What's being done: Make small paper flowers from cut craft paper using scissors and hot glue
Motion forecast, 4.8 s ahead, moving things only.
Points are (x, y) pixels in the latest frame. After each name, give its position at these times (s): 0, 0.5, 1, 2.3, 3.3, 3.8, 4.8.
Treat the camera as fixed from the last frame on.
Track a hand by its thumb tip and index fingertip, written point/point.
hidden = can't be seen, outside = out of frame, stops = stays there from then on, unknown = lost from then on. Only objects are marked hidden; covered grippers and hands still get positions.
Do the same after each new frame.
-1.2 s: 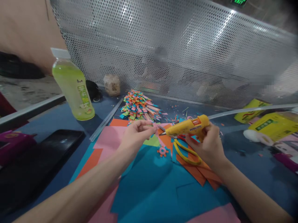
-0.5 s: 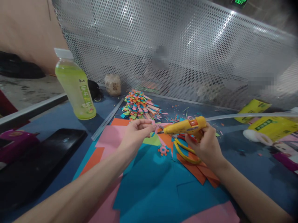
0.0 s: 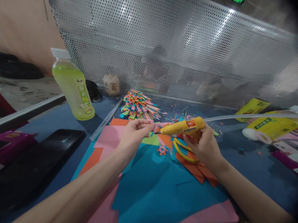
yellow hot glue gun: (187, 126) (188, 125) (187, 126) (187, 122) (195, 124) (204, 127) (204, 127)
small orange and pink paper flower: (162, 150) (162, 150) (162, 150) (162, 150) (162, 150) (163, 150) (177, 137)
right hand: (184, 134)/(187, 131) (185, 133)/(189, 129) (184, 133)/(188, 129) (184, 131)/(193, 126) (189, 126)/(193, 126) (165, 155)/(161, 144) (175, 142)/(173, 134)

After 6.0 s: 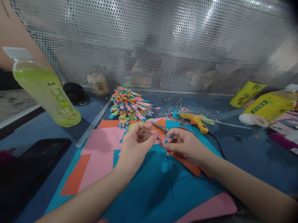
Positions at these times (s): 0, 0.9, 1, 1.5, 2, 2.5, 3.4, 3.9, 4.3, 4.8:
small orange and pink paper flower: (166, 142) (166, 143) (166, 143) (166, 142) (166, 142) (167, 140) (172, 141) (174, 154) (175, 155) (170, 142)
pink paper strip: (157, 137) (158, 137) (158, 138) (158, 137) (158, 138) (159, 138) (160, 144) (159, 161) (160, 160) (160, 145)
left hand: (159, 134)/(151, 128) (158, 132)/(149, 129) (158, 133)/(149, 129) (159, 134)/(151, 131) (159, 134)/(151, 132) (161, 134)/(154, 132) (145, 124)/(154, 122) (161, 174)/(167, 144) (158, 170)/(167, 141) (153, 127)/(149, 116)
right hand: (163, 147)/(168, 141) (163, 147)/(168, 141) (162, 148)/(168, 141) (163, 148)/(168, 140) (163, 147)/(168, 140) (163, 145)/(169, 135) (174, 144)/(176, 143) (179, 157)/(172, 160) (176, 154)/(175, 157) (165, 144)/(173, 137)

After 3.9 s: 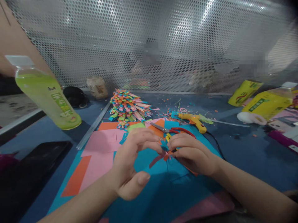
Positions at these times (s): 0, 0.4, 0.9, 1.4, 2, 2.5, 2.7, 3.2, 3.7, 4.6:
small orange and pink paper flower: (167, 153) (168, 153) (166, 141) (167, 141) (167, 138) (167, 138) (166, 140) (167, 147) (162, 139) (156, 133)
pink paper strip: (156, 160) (157, 160) (158, 145) (157, 138) (158, 136) (158, 136) (159, 140) (164, 159) (166, 150) (163, 141)
left hand: (156, 172)/(162, 144) (153, 169)/(162, 141) (150, 128)/(147, 118) (154, 133)/(148, 123) (155, 133)/(148, 125) (155, 133)/(149, 126) (148, 125)/(148, 125) (166, 149)/(161, 137) (163, 143)/(158, 139) (157, 137)/(154, 136)
right hand: (176, 157)/(169, 160) (173, 154)/(172, 157) (163, 145)/(170, 137) (163, 144)/(170, 137) (164, 141)/(171, 136) (164, 141)/(171, 135) (164, 143)/(170, 136) (169, 144)/(167, 146) (162, 145)/(163, 134) (187, 120)/(198, 118)

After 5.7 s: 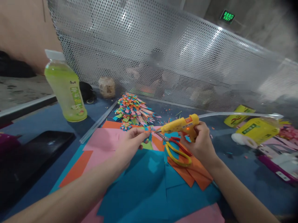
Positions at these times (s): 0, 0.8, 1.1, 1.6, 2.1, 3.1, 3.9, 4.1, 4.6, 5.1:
yellow hot glue gun: (184, 125) (182, 126) (181, 126) (179, 126) (185, 122) (191, 130) stops
small orange and pink paper flower: (149, 129) (147, 129) (147, 129) (145, 129) (146, 127) (156, 137) (158, 139) (159, 139) (161, 140) (163, 141)
pink paper strip: (157, 131) (154, 130) (154, 130) (152, 130) (153, 131) (164, 144) (165, 145) (165, 145) (166, 146) (168, 147)
left hand: (152, 130)/(147, 136) (150, 129)/(145, 135) (150, 130)/(145, 135) (148, 127)/(143, 133) (148, 127)/(144, 130) (158, 136)/(155, 137) (159, 138)/(155, 138) (159, 139)/(156, 139) (161, 140)/(157, 140) (163, 142)/(160, 142)
right hand: (181, 133)/(189, 129) (182, 134)/(184, 132) (182, 134)/(185, 133) (182, 135)/(185, 133) (183, 131)/(192, 127) (166, 148)/(165, 153) (167, 149)/(166, 156) stops

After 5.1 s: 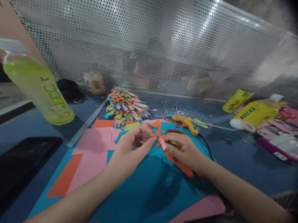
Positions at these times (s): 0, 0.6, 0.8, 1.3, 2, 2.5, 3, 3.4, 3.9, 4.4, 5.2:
small orange and pink paper flower: (157, 136) (157, 137) (158, 138) (158, 138) (159, 139) (160, 139) (160, 138) (163, 140) (161, 143) stops
pink paper strip: (162, 143) (162, 143) (163, 143) (163, 143) (162, 142) (163, 142) (162, 142) (161, 133) (157, 137) (157, 138) (159, 143)
left hand: (157, 138)/(153, 138) (156, 138)/(153, 138) (157, 139)/(154, 140) (157, 138)/(154, 139) (157, 140)/(154, 141) (158, 141)/(155, 142) (159, 139)/(157, 137) (152, 130)/(153, 132) (155, 135)/(155, 137) (158, 139)/(156, 140) (159, 140)/(158, 148)
right hand: (161, 145)/(163, 151) (161, 147)/(165, 151) (161, 146)/(163, 150) (163, 148)/(164, 150) (161, 144)/(168, 154) (161, 144)/(169, 154) (167, 139)/(162, 132) (163, 142)/(165, 142) (161, 145)/(163, 146) (162, 145)/(164, 146) (169, 149)/(164, 145)

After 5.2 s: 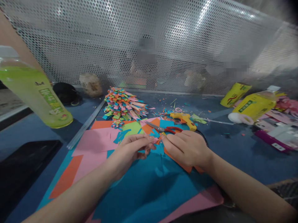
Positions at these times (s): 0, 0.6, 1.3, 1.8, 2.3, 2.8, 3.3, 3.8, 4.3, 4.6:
pink paper strip: (156, 141) (156, 141) (156, 143) (156, 138) (157, 133) (154, 141) (154, 140) (154, 139) (153, 136) (153, 136)
left hand: (155, 138)/(155, 146) (157, 141)/(154, 146) (156, 139)/(153, 149) (158, 141)/(153, 148) (147, 128)/(147, 147) (154, 137)/(154, 139) (155, 138)/(153, 140) (154, 136)/(154, 141) (152, 133)/(154, 127) (153, 135)/(156, 134)
right hand: (166, 146)/(161, 142) (166, 145)/(162, 141) (166, 147)/(162, 143) (165, 148)/(161, 143) (162, 141)/(165, 144) (158, 146)/(161, 148) (159, 146)/(161, 148) (158, 146)/(161, 148) (158, 143)/(161, 144) (158, 143)/(162, 144)

